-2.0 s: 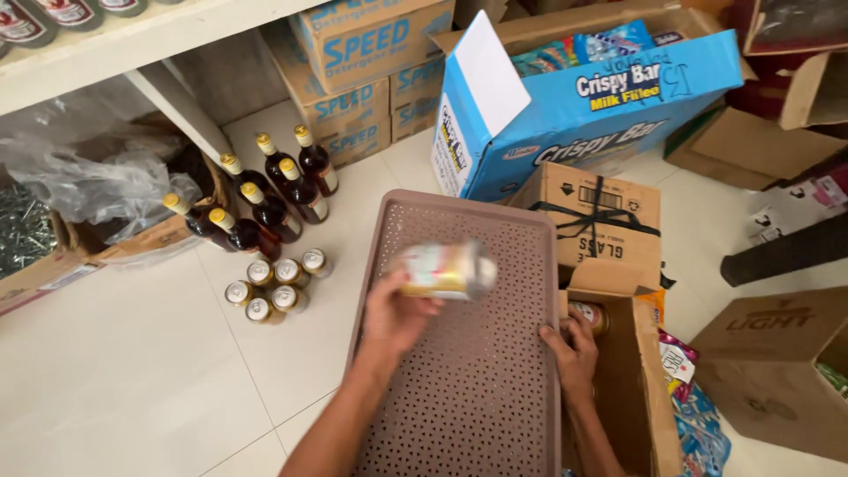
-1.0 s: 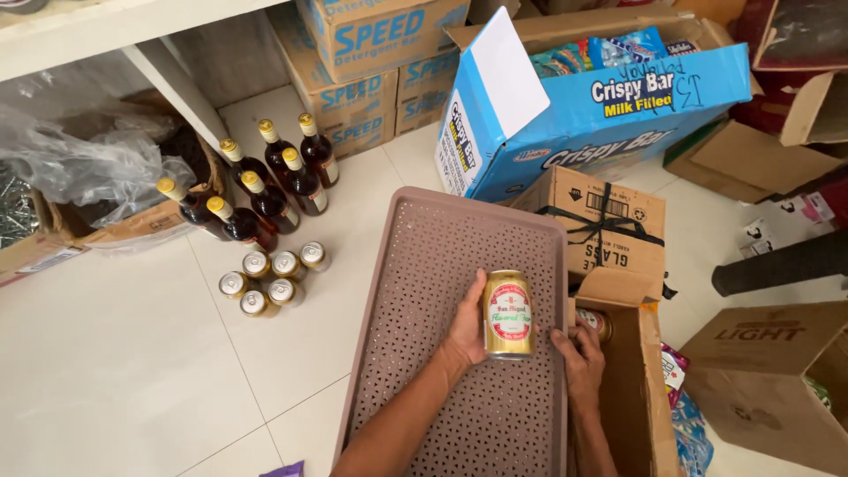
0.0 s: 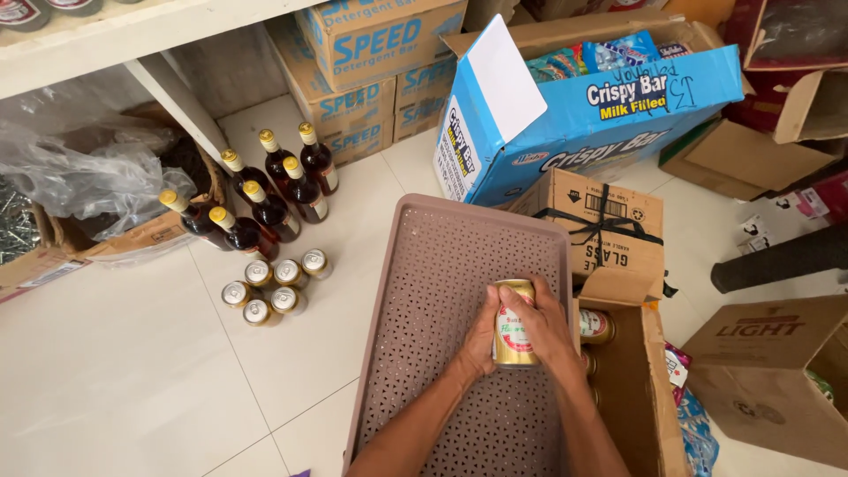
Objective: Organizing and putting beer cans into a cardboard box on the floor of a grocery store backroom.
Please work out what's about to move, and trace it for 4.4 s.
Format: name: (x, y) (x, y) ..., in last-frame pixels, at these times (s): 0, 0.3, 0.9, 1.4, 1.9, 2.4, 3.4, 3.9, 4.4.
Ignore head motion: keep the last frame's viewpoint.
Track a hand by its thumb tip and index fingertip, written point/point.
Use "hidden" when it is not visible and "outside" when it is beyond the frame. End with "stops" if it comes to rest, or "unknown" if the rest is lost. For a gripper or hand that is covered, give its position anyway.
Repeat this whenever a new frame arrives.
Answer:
right hand: (503, 292)/(514, 280) (508, 293)/(513, 274) (504, 293)/(503, 284) (505, 290)/(505, 291) (509, 287)/(512, 278) (495, 323)/(539, 282) (480, 366)/(519, 290) (485, 366)/(516, 289) (493, 367)/(515, 288)

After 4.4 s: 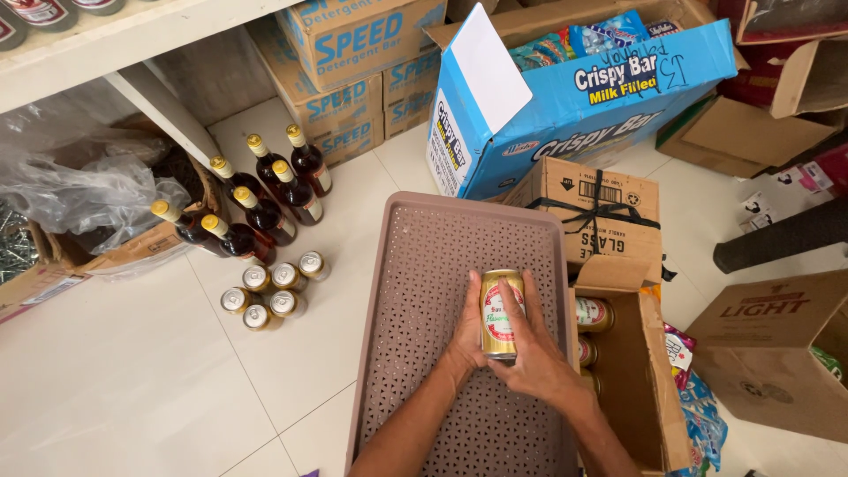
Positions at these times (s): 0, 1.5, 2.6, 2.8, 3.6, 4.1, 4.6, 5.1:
gold San Miguel beer can: (502, 314) (502, 308) (501, 308) (500, 306) (498, 308) (565, 325) (634, 342) (629, 366)
left hand: (468, 274)/(517, 287) (465, 271)/(518, 284) (465, 270)/(513, 283) (471, 272)/(512, 285) (462, 275)/(497, 270) (504, 296)/(506, 299) (512, 316)/(506, 315) (511, 310)/(511, 312)
right hand: (487, 360)/(504, 280) (488, 353)/(499, 286) (489, 342)/(501, 283) (491, 332)/(520, 272) (485, 313)/(518, 264) (551, 333)/(567, 288) (618, 353)/(653, 314) (610, 362)/(646, 347)

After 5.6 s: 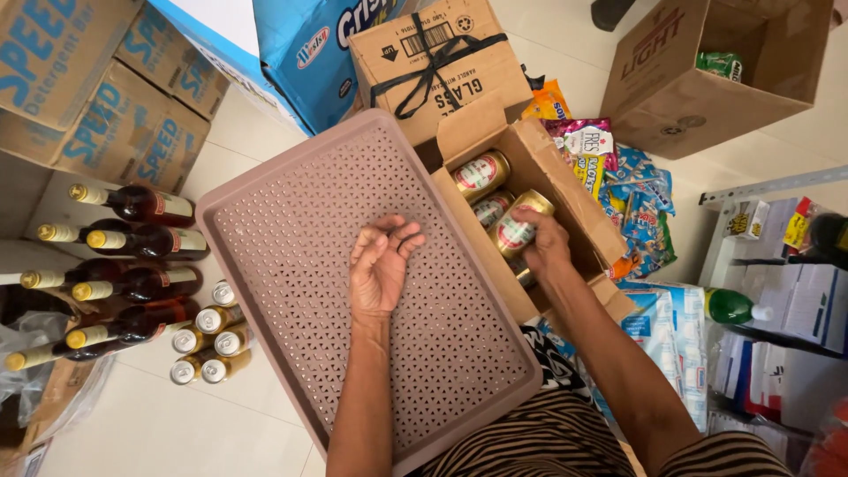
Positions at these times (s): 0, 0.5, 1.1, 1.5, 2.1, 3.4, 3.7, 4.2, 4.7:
gold San Miguel beer can: (521, 223) (501, 210) (496, 206) stops
left hand: (382, 240)/(383, 243) (382, 240)/(382, 242) (381, 237)/(384, 243) (383, 238)/(385, 241) (380, 238)/(382, 242) (379, 245)/(380, 249) (370, 246)/(371, 247) (226, 307)/(240, 303) (204, 385)/(182, 387)
right hand: (516, 212)/(519, 205) (497, 197)/(502, 193) (496, 202)/(492, 202) (484, 222)/(481, 235) (485, 221)/(482, 230) (437, 243)/(434, 202) (417, 254)/(412, 217) (357, 299)/(341, 272) (352, 296)/(337, 271)

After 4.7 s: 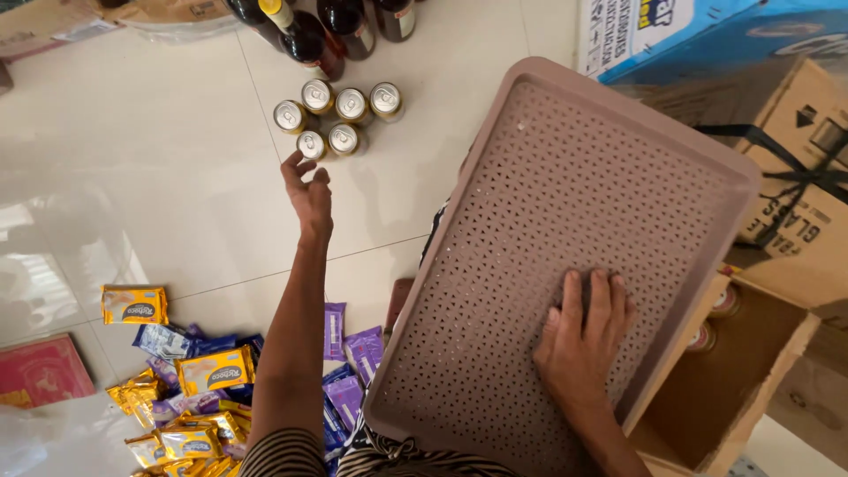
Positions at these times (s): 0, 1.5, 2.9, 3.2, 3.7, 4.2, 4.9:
gold San Miguel beer can: (313, 146) (305, 176) (631, 344) (605, 332) (609, 363) (599, 337) (577, 337)
left hand: (321, 173)/(305, 152) (315, 201)/(278, 175) (647, 425)/(649, 315) (645, 415)/(632, 324) (669, 463)/(674, 366) (668, 440)/(643, 331) (585, 324)/(614, 315)
right hand: (555, 309)/(572, 277) (567, 304)/(584, 272) (719, 433)/(730, 357) (698, 419)/(693, 353) (686, 384)/(649, 343) (661, 385)/(621, 355) (667, 397)/(615, 393)

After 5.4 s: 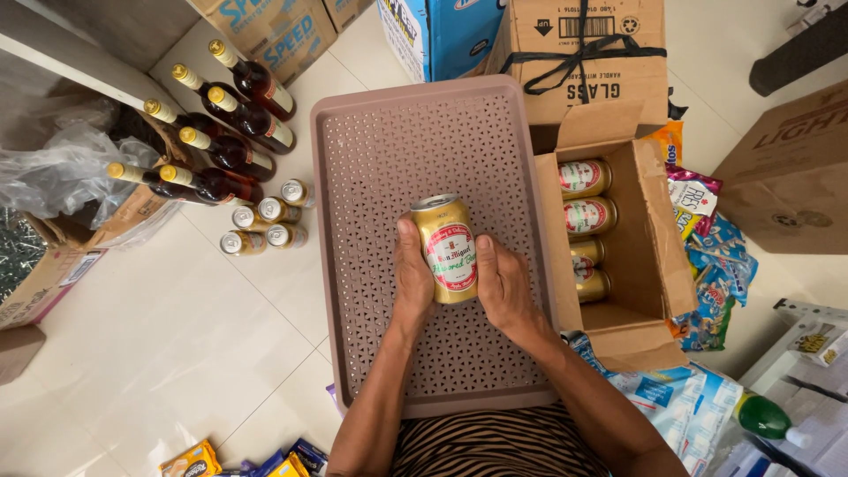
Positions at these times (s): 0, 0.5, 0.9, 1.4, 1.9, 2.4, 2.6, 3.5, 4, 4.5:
gold San Miguel beer can: (447, 249) (463, 253) (513, 241) (506, 252) (494, 248) (520, 245) (516, 250) (498, 251) (495, 266) (495, 255)
left hand: (400, 222)/(439, 215) (425, 234)/(439, 206) (367, 214)/(440, 180) (378, 214)/(449, 185) (489, 255)/(468, 208) (508, 257)/(486, 214) (518, 266)/(485, 214) (497, 275)/(461, 233) (451, 252)/(476, 240) (459, 270)/(464, 249)
right hand: (487, 240)/(479, 265) (454, 258)/(469, 213) (539, 228)/(516, 208) (551, 227)/(512, 216) (501, 254)/(520, 203) (536, 244)/(526, 212) (566, 233)/(527, 223) (503, 248)/(510, 212) (523, 241)/(510, 214) (491, 268)/(511, 220)

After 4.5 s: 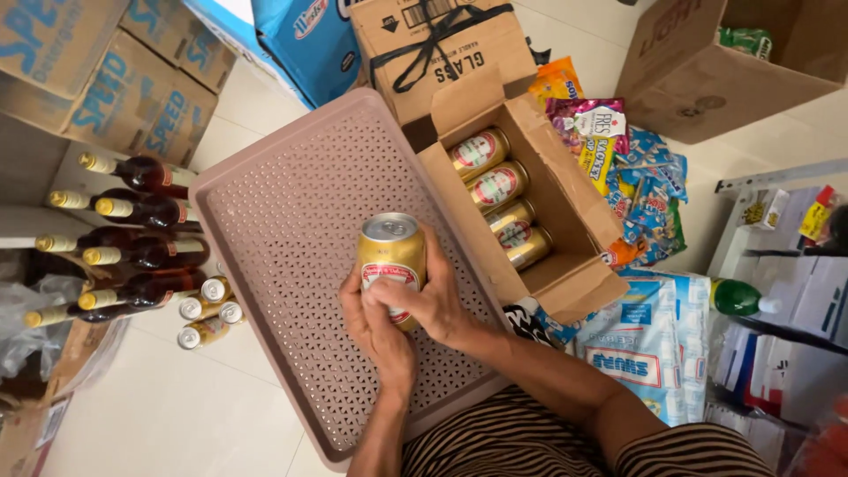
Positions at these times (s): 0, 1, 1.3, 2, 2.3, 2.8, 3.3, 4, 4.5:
gold San Miguel beer can: (392, 265) (402, 261) (399, 273) (489, 220) (529, 193) (528, 198) (526, 209) (511, 203) (507, 208)
left hand: (365, 292)/(369, 267) (356, 283)/(382, 267) (378, 283)/(394, 260) (458, 273)/(449, 248) (509, 262)/(508, 240) (512, 264)/(508, 244) (518, 264)/(510, 249) stops
right hand: (381, 284)/(392, 226) (394, 292)/(418, 225) (388, 305)/(426, 224) (461, 246)/(509, 184) (502, 212)/(550, 170) (509, 213)/(541, 184) (524, 206)/(529, 191) (527, 197)/(515, 185) (509, 223)/(510, 220)

